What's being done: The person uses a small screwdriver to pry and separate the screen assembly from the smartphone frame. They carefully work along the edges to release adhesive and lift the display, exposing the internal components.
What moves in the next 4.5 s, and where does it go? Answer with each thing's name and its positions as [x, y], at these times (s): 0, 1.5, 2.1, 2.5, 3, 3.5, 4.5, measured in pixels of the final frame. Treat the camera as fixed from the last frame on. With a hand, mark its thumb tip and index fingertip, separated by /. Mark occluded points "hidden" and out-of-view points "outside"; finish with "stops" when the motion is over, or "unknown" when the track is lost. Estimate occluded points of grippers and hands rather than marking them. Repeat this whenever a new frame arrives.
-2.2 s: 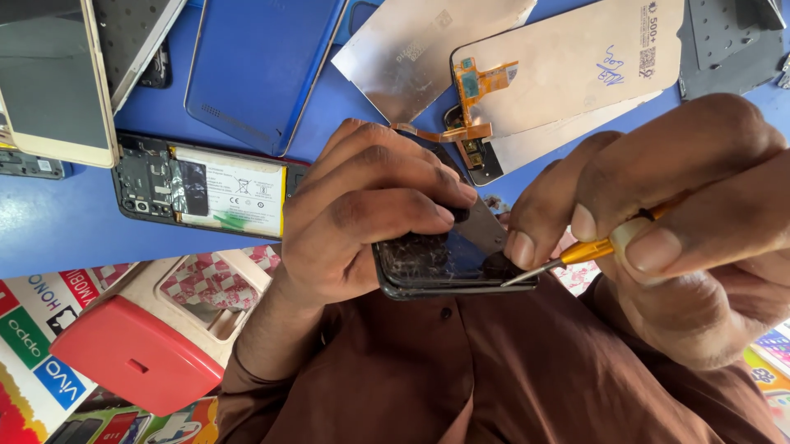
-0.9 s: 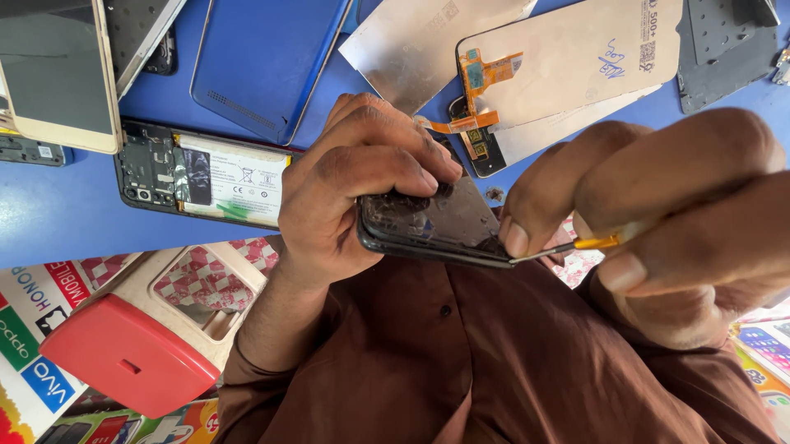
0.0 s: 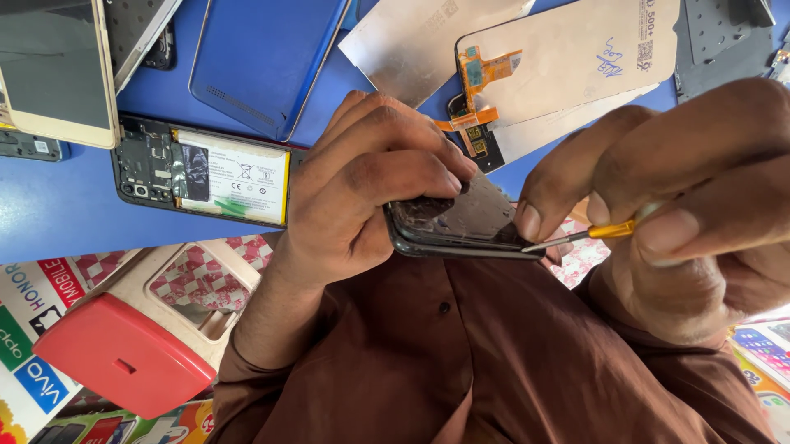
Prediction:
black smartphone with cracked screen: [463, 215] [415, 143] [375, 128] [363, 119] [372, 97] [371, 103] [381, 107]
small orange screwdriver: [623, 228] [618, 184] [503, 150] [487, 85] [508, 85] [518, 87] [522, 102]
left hand: [416, 183]/[444, 171] [396, 151]/[395, 83] [339, 116]/[294, 10] [325, 86]/outside [350, 88]/outside [344, 101]/outside [363, 114]/outside
right hand: [676, 257]/[622, 230] [600, 180]/[647, 125] [442, 132]/[495, 66] [406, 85]/[432, 25] [435, 109]/[476, 61] [440, 82]/[469, 69] [457, 85]/[500, 66]

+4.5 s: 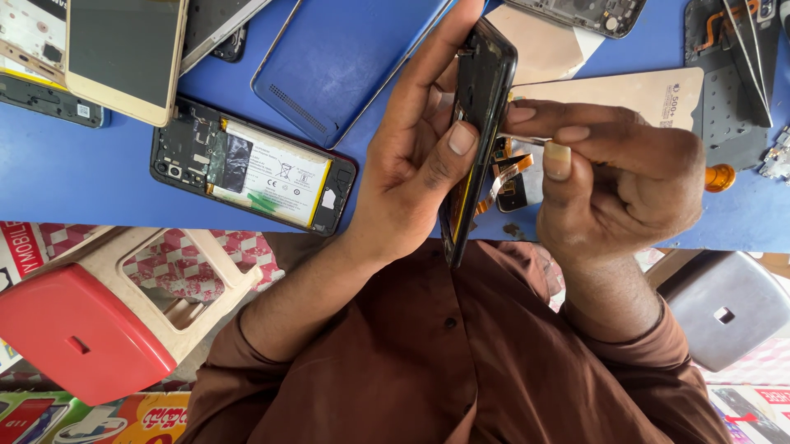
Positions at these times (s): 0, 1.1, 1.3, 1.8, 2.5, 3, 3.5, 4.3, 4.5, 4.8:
black smartphone with cracked screen: [479, 136] [485, 139] [489, 140] [489, 143] [474, 138] [476, 146] [472, 147] [484, 155] [487, 159] [487, 151]
small orange screwdriver: [617, 158] [602, 174] [605, 177] [597, 190] [566, 217] [569, 189] [553, 196] [601, 219] [598, 196] [588, 188]
left hand: [469, 140]/[454, 33] [475, 141]/[457, 45] [479, 146]/[460, 46] [476, 147]/[464, 47] [463, 139]/[454, 36] [461, 146]/[456, 57] [456, 143]/[452, 54] [473, 152]/[472, 49] [474, 156]/[475, 45] [468, 162]/[459, 44]
right hand: [563, 132]/[599, 124] [555, 159]/[580, 148] [563, 159]/[587, 151] [556, 176]/[582, 161] [506, 155]/[526, 166] [525, 172]/[554, 166] [510, 171]/[532, 160] [516, 171]/[545, 169] [544, 179]/[572, 172] [558, 186]/[576, 169]

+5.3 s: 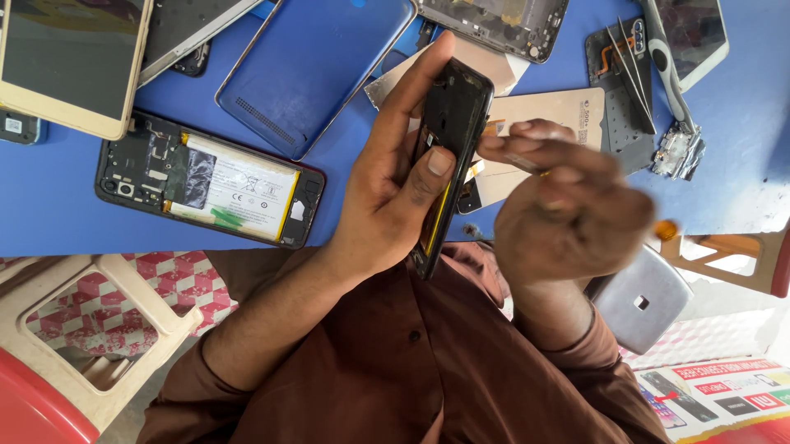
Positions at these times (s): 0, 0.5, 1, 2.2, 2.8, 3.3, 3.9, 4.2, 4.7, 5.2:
black smartphone with cracked screen: [453, 160] [455, 166] [461, 163] [464, 166] [470, 163] [480, 158] [490, 148] [485, 143] [487, 147] [479, 151]
small orange screwdriver: [578, 192] [588, 177] [597, 174] [591, 177] [595, 177] [605, 165] [601, 180] [604, 165] [627, 140] [582, 165]
left hand: [449, 163]/[434, 61] [447, 174]/[440, 68] [451, 176]/[441, 69] [458, 178]/[439, 74] [464, 177]/[446, 67] [478, 173]/[457, 60] [492, 162]/[462, 55] [493, 156]/[456, 49] [490, 160]/[456, 49] [485, 161]/[451, 54]
right hand: [574, 224]/[563, 189] [546, 177]/[571, 157] [557, 171]/[577, 154] [548, 157]/[567, 152] [556, 158]/[572, 153] [563, 161]/[571, 151] [555, 150]/[566, 148] [552, 139]/[574, 142] [556, 130]/[569, 125] [553, 137]/[558, 138]

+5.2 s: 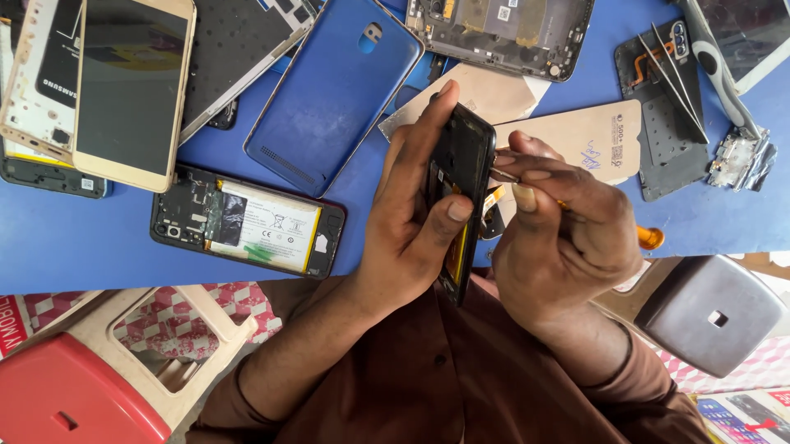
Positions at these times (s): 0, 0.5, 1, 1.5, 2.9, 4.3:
small orange screwdriver: [570, 206] [580, 192] [586, 210] [631, 176] [591, 201] [575, 237]
left hand: [465, 208]/[438, 103] [462, 205]/[435, 103] [466, 215]/[438, 106] [471, 205]/[440, 112] [463, 193]/[427, 102] [457, 193]/[426, 106]
right hand: [538, 180]/[546, 179] [532, 167]/[541, 170] [520, 197]/[541, 185] [547, 168]/[569, 165] [506, 210]/[523, 204] [523, 234]/[547, 214]

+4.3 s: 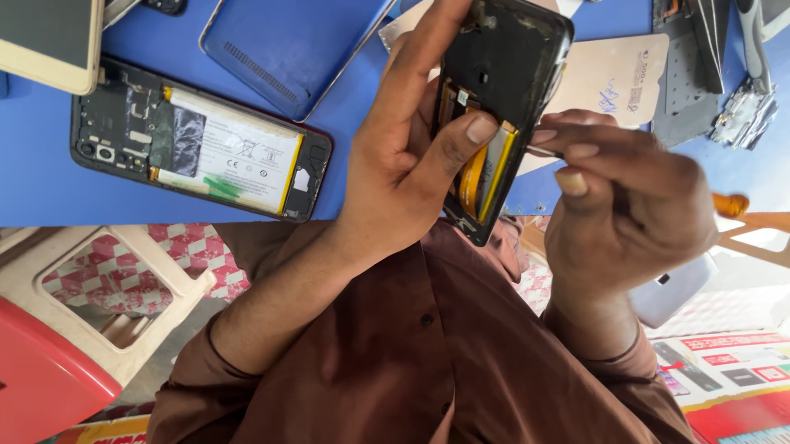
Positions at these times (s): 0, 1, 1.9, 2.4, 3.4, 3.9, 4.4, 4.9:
black smartphone with cracked screen: [500, 117] [482, 109] [490, 105] [489, 101] [484, 98] [483, 110] [483, 108] [474, 103]
small orange screwdriver: [636, 179] [595, 187] [603, 200] [619, 188] [651, 203] [577, 161] [591, 167] [623, 177]
left hand: [485, 122]/[452, 4] [468, 114]/[429, 5] [482, 111]/outside [480, 111]/outside [482, 102]/outside [472, 107]/outside [469, 111]/outside [467, 99]/outside
right hand: [574, 173]/[596, 152] [551, 176]/[563, 173] [542, 171]/[562, 173] [545, 163]/[561, 171] [538, 160]/[561, 162] [542, 179]/[536, 168] [539, 161]/[543, 163] [574, 173]/[594, 152]

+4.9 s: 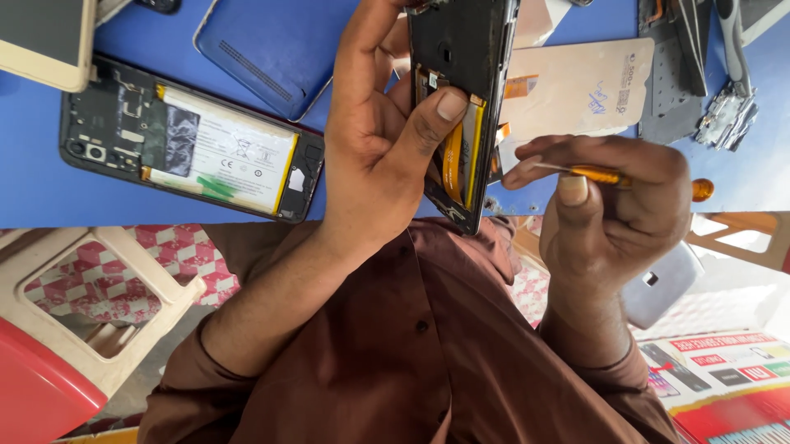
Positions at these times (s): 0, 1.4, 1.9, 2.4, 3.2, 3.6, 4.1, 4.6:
black smartphone with cracked screen: [464, 105] [509, 69] [508, 83] [524, 109] [486, 80] [357, 96] [359, 66] [435, 77]
small orange screwdriver: [617, 179] [619, 135] [602, 139] [585, 126] [659, 132] [545, 162] [554, 137] [562, 137]
left hand: [456, 100]/outside [475, 63]/outside [483, 72]/[441, 1] [479, 126]/[500, 13] [472, 71]/[448, 36] [447, 56]/[432, 22] [397, 37]/[378, 11] outside
right hand: [567, 176]/[587, 153] [539, 126]/[588, 112] [530, 135]/[557, 115] [549, 135]/[554, 112] [603, 137]/[625, 105] [506, 187]/[530, 156] [535, 140]/[532, 139] [536, 139]/[545, 131]

